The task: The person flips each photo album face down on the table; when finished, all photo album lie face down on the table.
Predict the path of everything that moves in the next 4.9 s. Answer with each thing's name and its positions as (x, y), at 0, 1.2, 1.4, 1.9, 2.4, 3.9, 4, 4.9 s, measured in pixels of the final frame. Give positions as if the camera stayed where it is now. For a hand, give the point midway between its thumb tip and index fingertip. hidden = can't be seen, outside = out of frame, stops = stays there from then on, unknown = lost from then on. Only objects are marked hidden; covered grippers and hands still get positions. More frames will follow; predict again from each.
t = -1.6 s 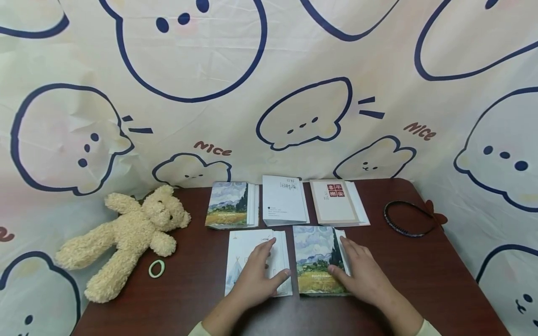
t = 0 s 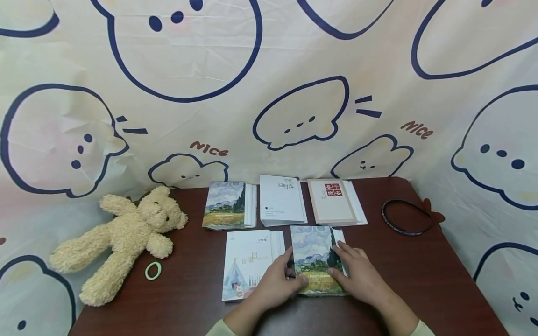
large landscape painting photo album with green spine: (319, 260) (317, 260) (317, 259) (314, 258) (312, 256) (305, 253) stops
left hand: (295, 261) (288, 260) (287, 258) (288, 255) (289, 253) (294, 247) (294, 247) (299, 247)

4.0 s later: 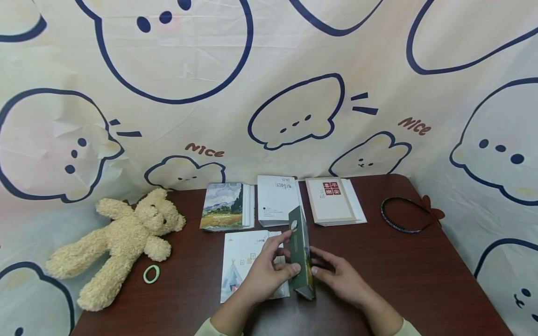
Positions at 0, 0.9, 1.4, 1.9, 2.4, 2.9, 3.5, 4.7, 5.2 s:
large landscape painting photo album with green spine: (303, 254) (305, 254) (309, 255) (318, 253) (324, 253) (329, 253) (334, 256) (341, 261) (340, 261)
left hand: (292, 248) (296, 248) (301, 248) (306, 253) (313, 261) (317, 267) (315, 276) (319, 278) (320, 278)
right hand: (304, 257) (306, 247) (309, 244) (317, 246) (326, 247) (334, 248) (345, 247) (362, 255) (364, 259)

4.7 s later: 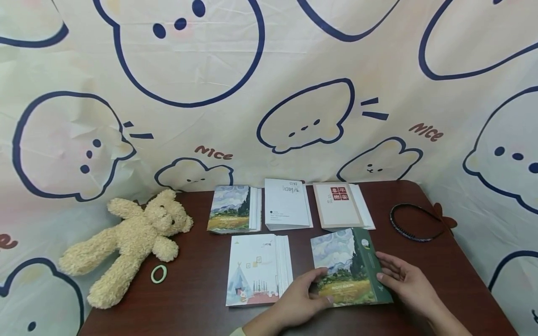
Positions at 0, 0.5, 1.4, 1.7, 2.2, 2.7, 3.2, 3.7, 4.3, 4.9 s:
left hand: (326, 284) (326, 284) (322, 281) (316, 277) (298, 270) (280, 263) (262, 261) (243, 258) (230, 260) (231, 262)
right hand: (370, 262) (372, 266) (365, 264) (357, 260) (337, 257) (314, 260) (293, 268) (276, 270) (259, 273) (256, 271)

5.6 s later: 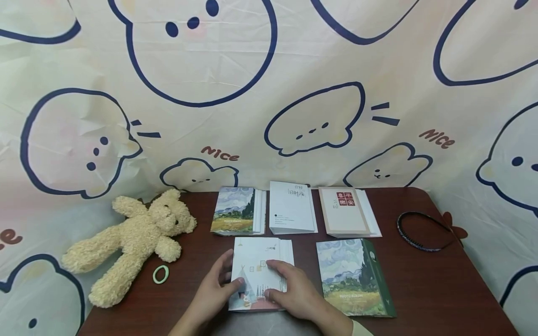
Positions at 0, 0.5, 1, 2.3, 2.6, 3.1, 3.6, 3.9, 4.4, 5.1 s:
white photo album with tent illustration and blue spine: (261, 273) (262, 272) (265, 270) (274, 267) (276, 267) (273, 265) (264, 265) (261, 266) (267, 267) (276, 267)
left hand: (234, 264) (233, 260) (230, 260) (248, 259) (251, 259) (252, 257) (249, 255) (249, 256) (256, 256) (263, 267)
right hand: (260, 276) (263, 274) (267, 271) (275, 266) (273, 266) (267, 266) (262, 267) (261, 266) (268, 261) (280, 260)

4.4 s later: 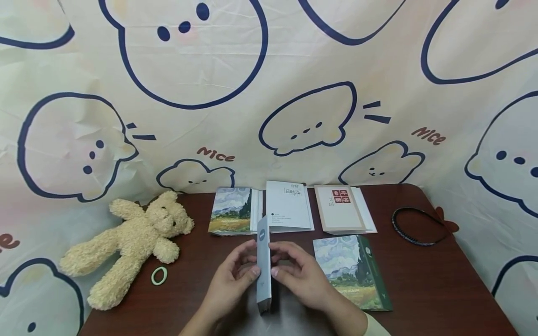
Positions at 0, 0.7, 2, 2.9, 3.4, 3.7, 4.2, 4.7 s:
left hand: (253, 254) (260, 265) (253, 275) (245, 276) (247, 278) (247, 278) (245, 278) (243, 278)
right hand: (264, 258) (276, 258) (282, 264) (280, 268) (283, 272) (284, 275) stops

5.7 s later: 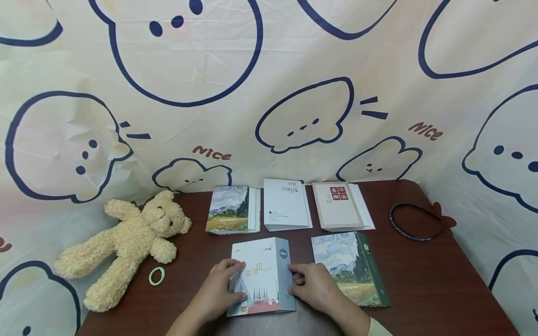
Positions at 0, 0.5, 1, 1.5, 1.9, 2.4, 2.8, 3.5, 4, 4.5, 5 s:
small landscape painting photo album: (232, 210) (232, 210) (232, 210) (232, 210) (232, 210) (232, 210) (232, 210) (231, 210) (227, 207) (224, 204) (219, 203)
left hand: (242, 280) (237, 270) (226, 253) (214, 237) (209, 230) (207, 223) (209, 221) (208, 221) (204, 217) (201, 212) (202, 210)
right hand: (282, 278) (272, 262) (258, 243) (242, 234) (235, 227) (234, 222) (231, 219) (234, 221) (232, 219) (229, 218) (224, 219)

